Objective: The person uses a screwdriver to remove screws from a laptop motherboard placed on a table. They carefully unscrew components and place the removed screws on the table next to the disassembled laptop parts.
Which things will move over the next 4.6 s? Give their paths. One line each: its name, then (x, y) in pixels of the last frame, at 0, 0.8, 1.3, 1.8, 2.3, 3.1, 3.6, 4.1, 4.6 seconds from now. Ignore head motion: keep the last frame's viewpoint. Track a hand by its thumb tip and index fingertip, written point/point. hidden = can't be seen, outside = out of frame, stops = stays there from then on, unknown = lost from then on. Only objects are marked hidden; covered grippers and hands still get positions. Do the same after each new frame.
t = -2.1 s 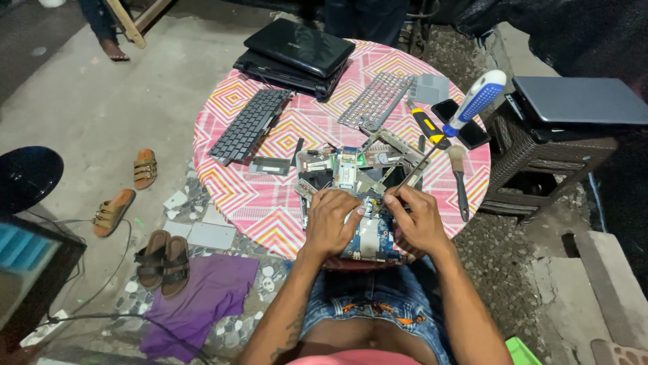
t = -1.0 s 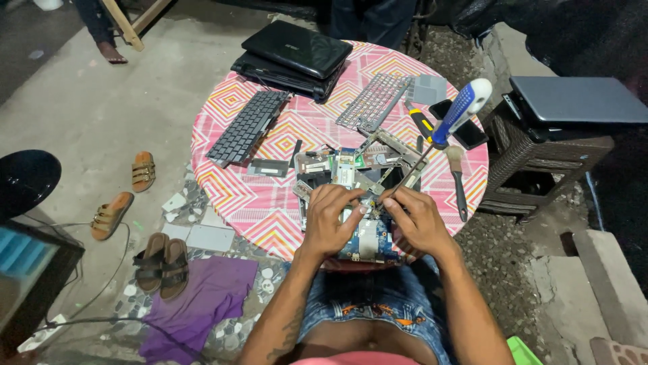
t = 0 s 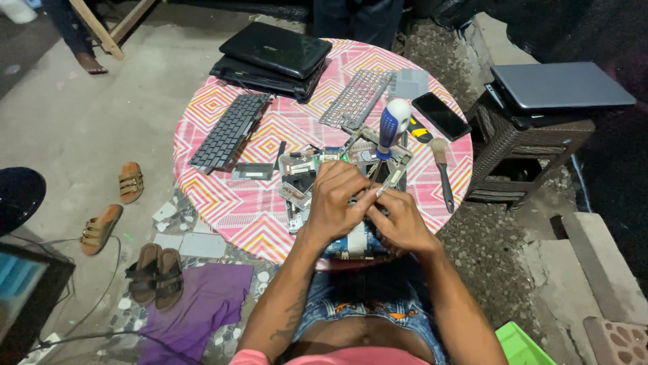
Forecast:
long screwdriver with blue and white handle: (384, 155) (560, 193) (530, 205) (541, 222) (527, 226) (518, 223) (527, 231) (533, 241) (529, 242)
small metal piece with screws clustered on it: hidden (389, 254) (374, 259) (384, 264) (375, 266) (374, 257) stops
left hand: (381, 189)/(371, 191) (388, 266)/(376, 254) (363, 247)/(364, 251) (380, 259)/(379, 259) (367, 262)/(371, 264) (365, 261)/(369, 255) (363, 255)/(365, 259) (375, 262)/(369, 253) (372, 259)/(365, 251)
right hand: (365, 204)/(365, 208) (438, 232)/(425, 234) (427, 242)/(408, 247) (432, 252)/(414, 253) (423, 255)/(409, 255) (424, 247)/(406, 249) (422, 251)/(408, 252) (420, 254)/(408, 255) (416, 253)/(405, 255)

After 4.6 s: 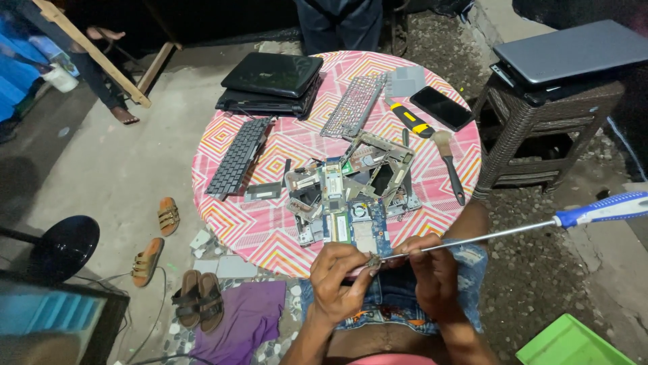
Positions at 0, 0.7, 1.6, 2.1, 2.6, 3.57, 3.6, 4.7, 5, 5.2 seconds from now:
long screwdriver with blue and white handle: (529, 227) (524, 228) (486, 200) (486, 202) (496, 204) (551, 288) (551, 290) (528, 310) (529, 303) (533, 296)
left hand: (372, 263)/(364, 256) (371, 261)/(366, 257) (370, 269)/(367, 270) (374, 269)/(365, 262) (370, 263)/(365, 260) (332, 239)/(338, 244) (331, 237)/(337, 243) (333, 240)/(338, 243) (336, 243)/(337, 245) (329, 242)/(342, 243)
right hand: (414, 252)/(405, 255) (413, 252)/(402, 255) (411, 242)/(398, 253) (414, 240)/(403, 252) (414, 242)/(401, 250) (418, 264)/(407, 262) (418, 265)/(408, 262) (401, 269)/(390, 259) (402, 266)/(393, 259) (404, 264)/(396, 257)

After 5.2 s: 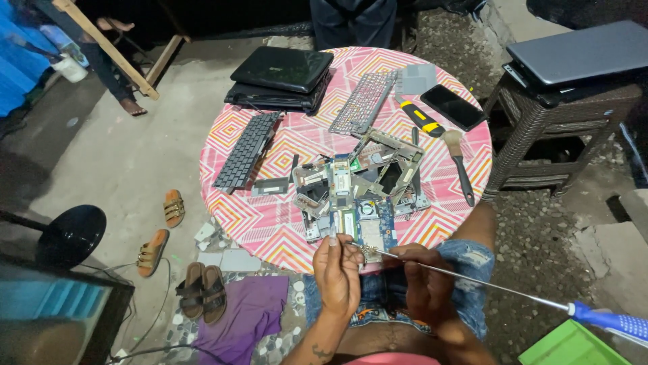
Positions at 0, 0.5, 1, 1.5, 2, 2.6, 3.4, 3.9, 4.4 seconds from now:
long screwdriver with blue and white handle: (542, 300) (538, 155) (463, 115) (459, 119) (435, 116) (467, 115) (436, 144) (433, 141) (427, 143)
small metal piece with screws clustered on it: (371, 253) (407, 204) hidden hidden hidden hidden hidden hidden hidden
left hand: (335, 239)/(348, 240) (369, 240)/(360, 221) (378, 252)/(366, 219) (378, 253)/(367, 219) (378, 254)/(367, 221) (370, 247)/(361, 214) (379, 253)/(367, 237) (381, 254)/(368, 237) (374, 248)/(367, 235)
right hand: (410, 263)/(402, 256) (432, 188)/(424, 194) (396, 180)/(396, 183) (396, 183)/(396, 186) (375, 180)/(375, 183) (399, 179)/(399, 182) (381, 194)/(382, 199) (379, 196)/(380, 199) (376, 199)/(382, 203)

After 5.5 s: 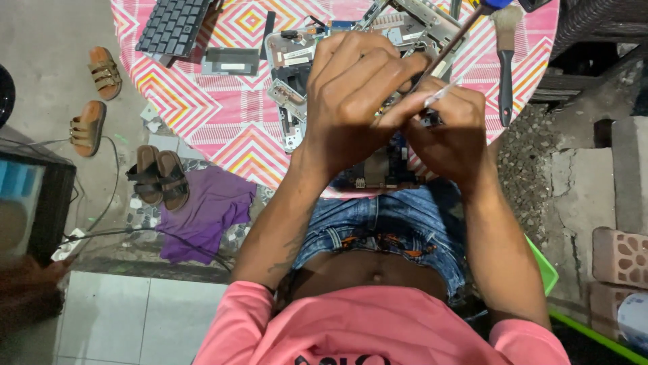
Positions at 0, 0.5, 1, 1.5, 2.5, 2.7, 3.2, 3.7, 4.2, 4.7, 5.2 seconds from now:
long screwdriver with blue and white handle: (471, 22) (474, 19) (499, 34) (504, 93) (497, 84) (510, 80) (510, 81) (515, 85) (498, 82) (493, 84) (517, 58)
left hand: (434, 85)/(421, 62) (418, 78)/(426, 71) (428, 95)/(430, 85) (366, 194)/(364, 140) (366, 190)/(365, 139) stops
right hand: (400, 110)/(391, 116) (390, 114)/(409, 114) (606, 3)/outside (638, 73)/outside outside (643, 2)/outside outside outside (634, 17)/outside outside (486, 62)/(457, 36)

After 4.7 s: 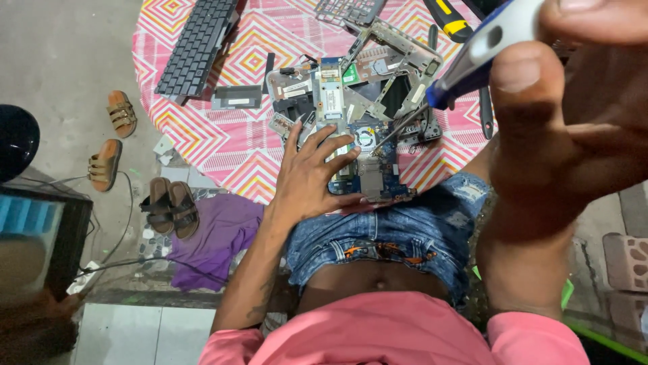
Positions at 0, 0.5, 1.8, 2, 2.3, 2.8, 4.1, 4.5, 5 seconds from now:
long screwdriver with blue and white handle: (437, 97) (461, 76) (520, 168) (521, 169) (517, 169) (515, 170) (515, 173) (505, 164) (513, 167)
left hand: (365, 201)/(358, 154) (364, 197)/(357, 154) (385, 234)/(385, 225) (385, 230)/(385, 224) (384, 230)/(384, 225) (384, 228)/(383, 225) (382, 230)/(383, 226) (375, 210)/(368, 193) (390, 224)/(388, 219)
right hand: (535, 45)/(566, 21) (434, 81)/(416, 63) (460, 187)/(434, 201) (456, 190)/(431, 206) (453, 192)/(430, 206) (447, 193)/(436, 208) (454, 195)/(430, 210) stops

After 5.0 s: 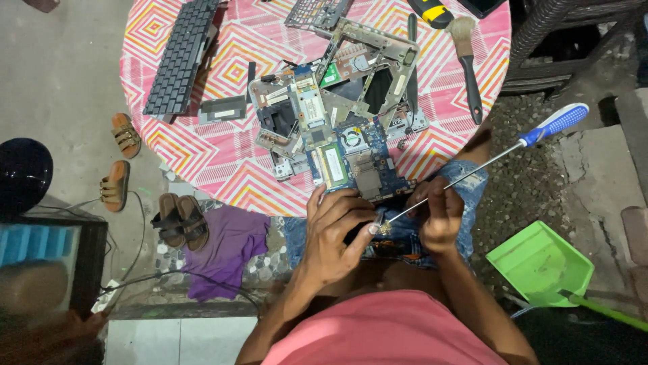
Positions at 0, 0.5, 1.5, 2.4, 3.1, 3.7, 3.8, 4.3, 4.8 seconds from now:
long screwdriver with blue and white handle: (501, 154) (497, 151) (487, 148) (483, 143) (477, 141) (479, 141) (477, 143) (479, 141) (472, 140)
small metal piece with screws clustered on it: (385, 228) (387, 235) (389, 227) (384, 223) (381, 220) (383, 219) (381, 220) (387, 220) (376, 216)
left hand: (376, 226)/(376, 220) (376, 224)/(373, 220) (382, 207)/(369, 167) (383, 208)/(368, 160) (385, 202)/(376, 165) (369, 184)/(375, 168) (369, 186)/(373, 169) (358, 192)/(365, 174) (381, 223)/(364, 188)
right hand: (441, 184)/(421, 201) (441, 187)/(422, 204) (435, 179)/(419, 197) (427, 177)/(412, 196) (422, 173)/(408, 196) (421, 175)/(407, 196) (418, 174)/(405, 199) (418, 175)/(410, 199) (414, 172)/(406, 198)

